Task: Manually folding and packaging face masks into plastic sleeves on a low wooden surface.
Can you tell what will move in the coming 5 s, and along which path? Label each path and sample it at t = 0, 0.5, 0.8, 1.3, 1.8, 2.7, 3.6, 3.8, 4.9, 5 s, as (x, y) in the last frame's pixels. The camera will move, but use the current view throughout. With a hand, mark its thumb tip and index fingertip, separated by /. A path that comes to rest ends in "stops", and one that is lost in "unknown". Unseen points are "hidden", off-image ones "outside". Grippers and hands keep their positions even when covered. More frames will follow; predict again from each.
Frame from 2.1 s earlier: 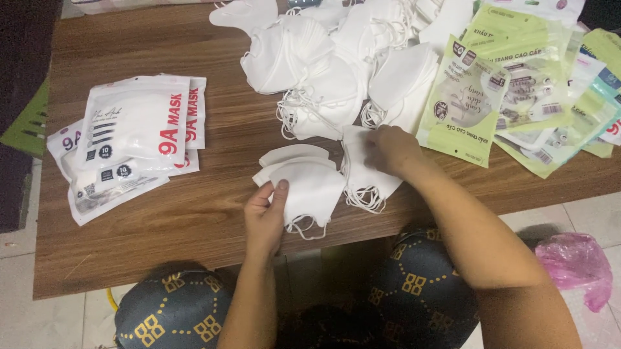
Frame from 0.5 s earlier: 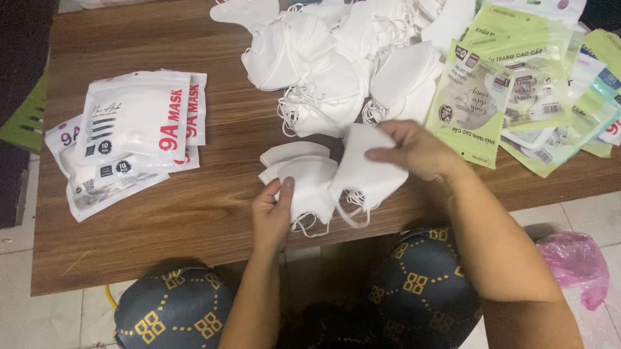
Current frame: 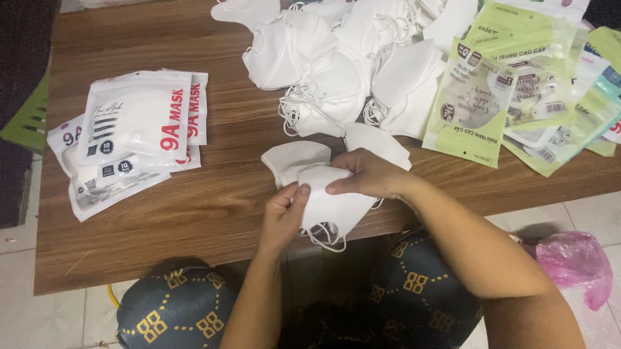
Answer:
white folded face mask: (335, 202) (317, 190) hidden hidden hidden hidden hidden hidden hidden hidden
left hand: (305, 189)/(314, 187) (290, 181)/(300, 177) (288, 181)/(296, 176) (289, 181)/(297, 176) (291, 181)/(299, 176) stops
right hand: (329, 190)/(329, 182) (364, 152)/(362, 141) (371, 156)/(368, 136) (371, 157)/(371, 135) (372, 153)/(369, 131) (366, 156)/(369, 141) (370, 156)/(367, 148) (369, 157)/(367, 149) (376, 151)/(369, 142) (378, 146)/(370, 137)

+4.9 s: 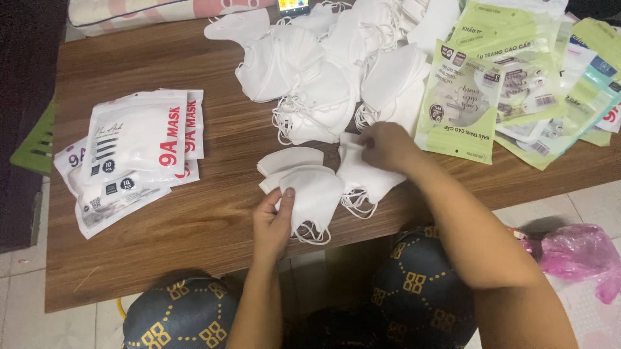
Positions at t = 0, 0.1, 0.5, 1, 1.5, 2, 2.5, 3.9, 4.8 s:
stack of white face masks: (311, 198) (312, 197) (308, 196) (314, 203) (322, 206) (309, 196) (309, 196) (306, 195) (314, 203)
white folded face mask: (369, 172) (370, 170) (369, 166) (333, 202) (330, 204) (310, 196) hidden hidden hidden
white folded face mask: hidden hidden hidden hidden hidden (366, 168) (364, 174) (364, 167) (330, 203)
left hand: (289, 191)/(297, 189) (288, 191)/(296, 188) (289, 190)/(296, 188) (289, 190)/(300, 188) (302, 194)/(307, 190) (280, 189)/(286, 185) stops
right hand: (370, 155)/(363, 147) (372, 150)/(364, 141) (368, 155)/(358, 120) (322, 186)/(321, 178) (318, 187)/(318, 182) (368, 157)/(365, 144) (367, 160)/(363, 147) (363, 151)/(358, 135) (324, 181)/(324, 176)

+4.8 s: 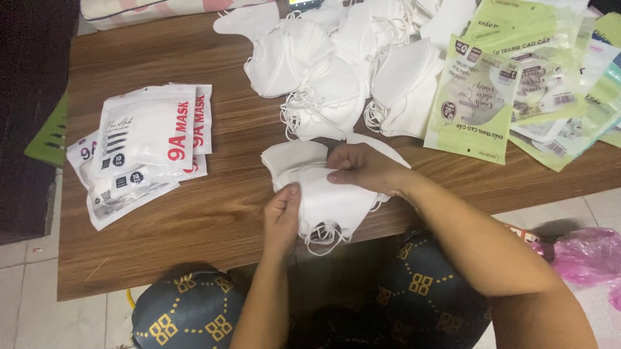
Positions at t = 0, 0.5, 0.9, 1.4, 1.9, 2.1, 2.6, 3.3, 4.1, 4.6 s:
white folded face mask: (336, 202) (318, 194) hidden hidden hidden hidden hidden hidden hidden hidden
white folded face mask: hidden (369, 169) (369, 169) (368, 172) (370, 171) (371, 172) (373, 151) (336, 204) (315, 195) hidden
white folded face mask: hidden hidden hidden hidden hidden hidden hidden hidden (372, 174) (369, 151)
left hand: (291, 188)/(304, 189) (292, 185)/(297, 181) (291, 186)/(296, 183) (293, 187)/(298, 183) (293, 187)/(298, 183) (294, 187)/(298, 183) (294, 185)/(297, 181) (300, 192)/(303, 182) (286, 184)/(288, 180) (290, 183)/(290, 179)
right hand: (330, 180)/(331, 174) (365, 154)/(362, 140) (368, 162)/(368, 145) (368, 160)/(367, 141) (372, 159)/(370, 147) (369, 161)/(367, 148) (376, 138)/(375, 129) (328, 185)/(327, 180) (369, 164)/(367, 148) (374, 132)/(374, 125)

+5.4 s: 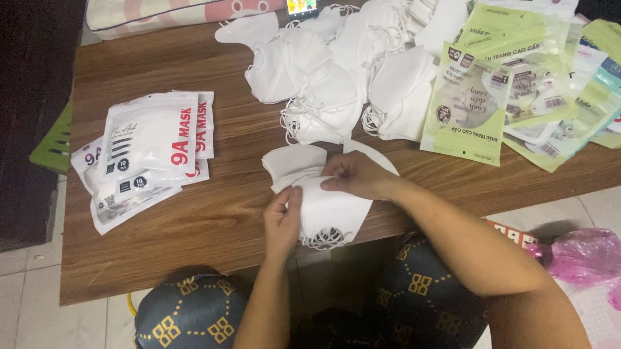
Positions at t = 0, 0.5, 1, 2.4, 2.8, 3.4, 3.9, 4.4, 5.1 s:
stack of white face masks: (323, 207) (320, 203) (318, 202) (328, 211) (321, 203) (271, 186) (255, 183) (265, 186) (271, 187)
loose pile of white face masks: (294, 162) (294, 162) (294, 162) (294, 162) (294, 162) (294, 162) (303, 183) (342, 177) (372, 173)
white folded face mask: (335, 208) (322, 203) hidden hidden hidden hidden hidden hidden hidden
white folded face mask: (371, 156) (371, 156) (368, 180) (346, 209) (329, 205) hidden hidden hidden hidden
left hand: (293, 190)/(304, 189) (290, 191)/(296, 184) (286, 189)/(291, 184) (306, 196)/(309, 187) (290, 195)/(294, 185) (252, 192)/(244, 178) (240, 195)/(233, 181) (246, 194)/(238, 181) (251, 194)/(244, 181)
right hand: (326, 187)/(326, 181) (360, 159)/(361, 144) (363, 164)/(360, 154) (325, 190)/(325, 185) (324, 198)/(324, 180) (321, 161)/(320, 164) (311, 232)/(299, 202) (364, 205)/(351, 192) (372, 179)/(375, 180)

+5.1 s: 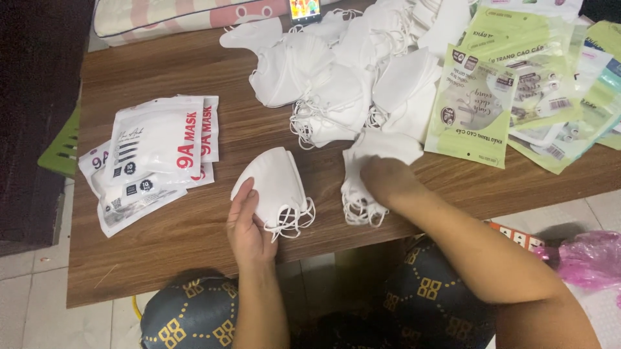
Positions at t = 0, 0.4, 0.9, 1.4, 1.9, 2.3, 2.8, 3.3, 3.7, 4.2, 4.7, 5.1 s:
stack of white face masks: (274, 186) (293, 191) (299, 194) (291, 159) (291, 162) (289, 167) (297, 178) (296, 176) (296, 176) (293, 181) (289, 178) (296, 181)
loose pile of white face masks: (376, 172) (380, 189) (379, 193) (370, 161) (319, 145) stops
white folded face mask: hidden hidden hidden hidden (369, 144) (343, 158) (308, 173) (302, 174) (302, 174) (313, 178) (321, 147) (319, 179)
left hand: (255, 193)/(247, 180) (277, 195)/(274, 182) (284, 194)/(284, 182) (278, 161)/(282, 147) (275, 159)/(280, 150) (282, 161)/(285, 154) (286, 170)/(292, 167) (283, 165)/(288, 162) (282, 165)/(288, 162) (278, 162)/(291, 166) (278, 163)/(286, 163) (282, 166)/(292, 170)
right hand: (375, 178)/(377, 179) (386, 157)/(386, 141) (372, 208)/(364, 167) (371, 151)/(363, 117) (368, 146)/(361, 123) (340, 145)/(338, 136) (314, 161)/(313, 139) (315, 151)/(316, 141) (318, 153)/(317, 151) (326, 154)/(326, 149) (336, 130)/(334, 123) (328, 155)/(324, 149)

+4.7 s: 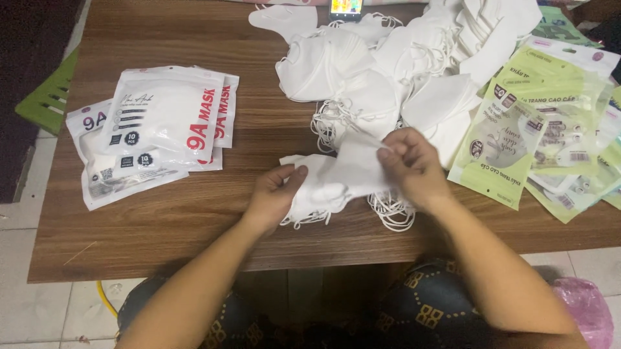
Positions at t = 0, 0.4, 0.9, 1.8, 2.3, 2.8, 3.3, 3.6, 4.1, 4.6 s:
stack of white face masks: (310, 189) (318, 194) (327, 196) (322, 189) (323, 189) (322, 190) (316, 192) (322, 201) (328, 206) (330, 199)
white folded face mask: (359, 167) (348, 199) (332, 196) hidden hidden hidden hidden hidden hidden hidden
white folded face mask: hidden hidden hidden (394, 170) (394, 169) (395, 174) (368, 202) (351, 209) (343, 210) (332, 199)
left hand: (302, 172)/(309, 172) (307, 176)/(315, 181) (308, 176)/(312, 179) (303, 175)/(308, 176) (304, 176)/(308, 177) (303, 175)/(309, 177) (308, 177)/(313, 179) (319, 187)/(326, 187) (323, 191)/(325, 191) (315, 184)/(319, 184)
right hand: (379, 152)/(379, 144) (362, 175)/(359, 167) (364, 172)/(362, 163) (386, 170)/(393, 143) (387, 171)/(395, 143) (387, 170)/(390, 156) (368, 186)/(361, 178) (348, 195)/(347, 186) (339, 197)/(340, 189) (383, 176)/(391, 146)

